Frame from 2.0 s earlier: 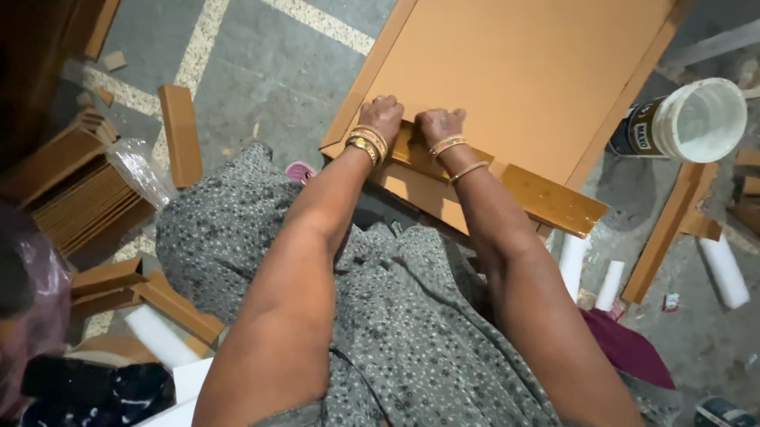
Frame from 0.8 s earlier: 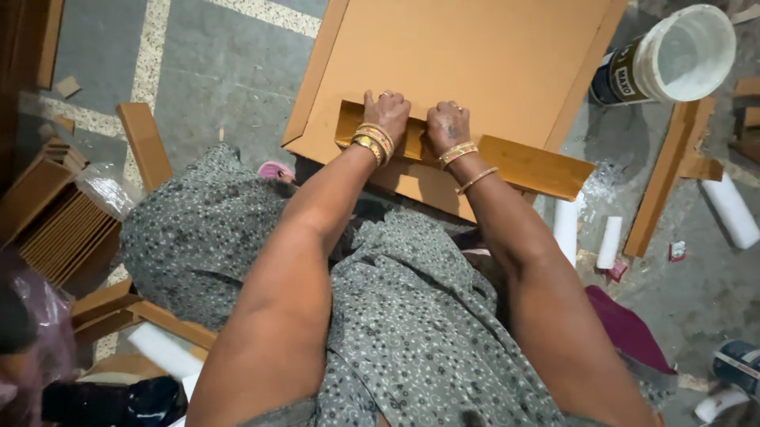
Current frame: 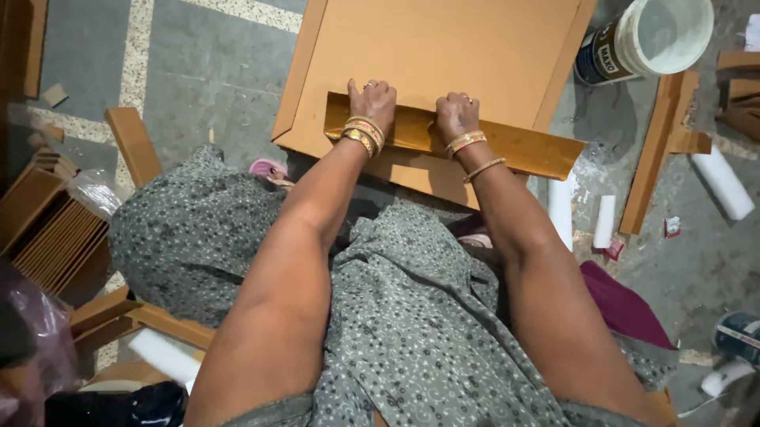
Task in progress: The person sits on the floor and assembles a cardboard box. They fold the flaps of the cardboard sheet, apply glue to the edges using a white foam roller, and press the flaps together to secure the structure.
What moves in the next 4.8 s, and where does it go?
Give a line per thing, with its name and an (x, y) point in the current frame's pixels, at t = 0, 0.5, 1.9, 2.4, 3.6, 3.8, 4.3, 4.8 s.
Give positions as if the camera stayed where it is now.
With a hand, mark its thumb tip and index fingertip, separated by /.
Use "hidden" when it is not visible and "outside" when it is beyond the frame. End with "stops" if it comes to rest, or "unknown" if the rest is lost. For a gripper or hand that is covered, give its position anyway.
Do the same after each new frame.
long folded brown cardboard edge strip: (452, 135) (449, 139) (439, 155) (417, 166) (405, 158) (408, 162) (397, 150) (403, 175)
left hand: (384, 102)/(389, 99) (369, 102)/(355, 61) (320, 69)/(313, 91) (291, 116)/(271, 143) (321, 124)/(300, 130) (325, 123)/(290, 128) (309, 119)/(289, 116) (316, 137)/(301, 133)
right hand: (433, 126)/(441, 113) (469, 121)/(493, 89) (568, 201)/(562, 208) (539, 185)/(536, 197) (506, 181)/(504, 187) (504, 186)/(501, 191) (503, 175)/(505, 178) (496, 199)/(506, 195)

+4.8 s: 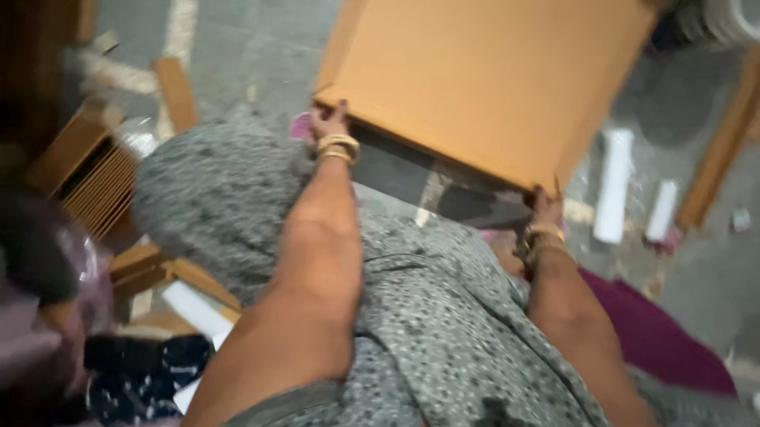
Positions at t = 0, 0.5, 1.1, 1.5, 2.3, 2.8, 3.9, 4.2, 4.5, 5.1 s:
long folded brown cardboard edge strip: (435, 147) (421, 140) (422, 139) (418, 143) (443, 138) (440, 134) (431, 141) (428, 134) (428, 145) (437, 138)
left hand: (345, 101)/(329, 95) (336, 97)/(333, 106) (358, 109)/(355, 119) (353, 105)/(349, 119) (375, 93)/(324, 97) (369, 98)/(310, 95) (374, 109)/(312, 105) (367, 100)/(320, 112) (359, 88)/(313, 114) (373, 61)/(319, 60)
right hand: (536, 180)/(548, 177) (550, 184)/(537, 188) (539, 187)/(533, 191) (534, 187)/(528, 190) (558, 165)/(560, 167) (554, 158)/(547, 166) (528, 187)/(552, 180) (571, 174)/(598, 171) (651, 189)/(627, 155) (696, 169)/(660, 116)

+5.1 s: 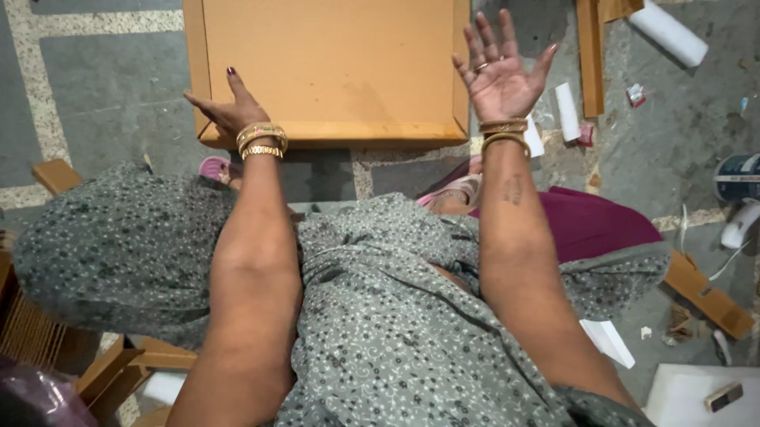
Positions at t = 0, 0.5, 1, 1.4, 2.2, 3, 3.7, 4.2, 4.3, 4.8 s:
left hand: (232, 71)/(180, 92) (302, 101)/(270, 64) (310, 116)/(285, 86) (306, 97)/(281, 61) (336, 79)/(322, 51) (279, 83)/(258, 51) (267, 78)/(234, 49) (293, 90)/(263, 52) (286, 88)/(265, 55) (378, 92)/(367, 57)
right hand: (554, 50)/(505, 13) (388, 107)/(403, 72) (388, 124)/(406, 85) (414, 107)/(419, 70) (369, 90)/(376, 52) (397, 82)/(406, 50) (390, 81)/(406, 46) (379, 90)/(404, 56) (383, 92)/(408, 60) (378, 79)/(394, 50)

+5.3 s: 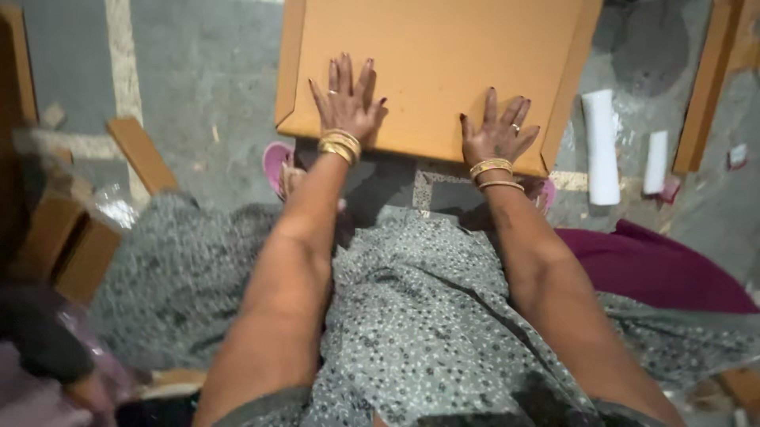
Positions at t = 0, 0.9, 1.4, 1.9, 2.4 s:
right hand: (462, 121)/(494, 93) (499, 124)/(546, 95) (491, 90)/(519, 53) (412, 63)/(433, 17) (402, 151)/(411, 109)

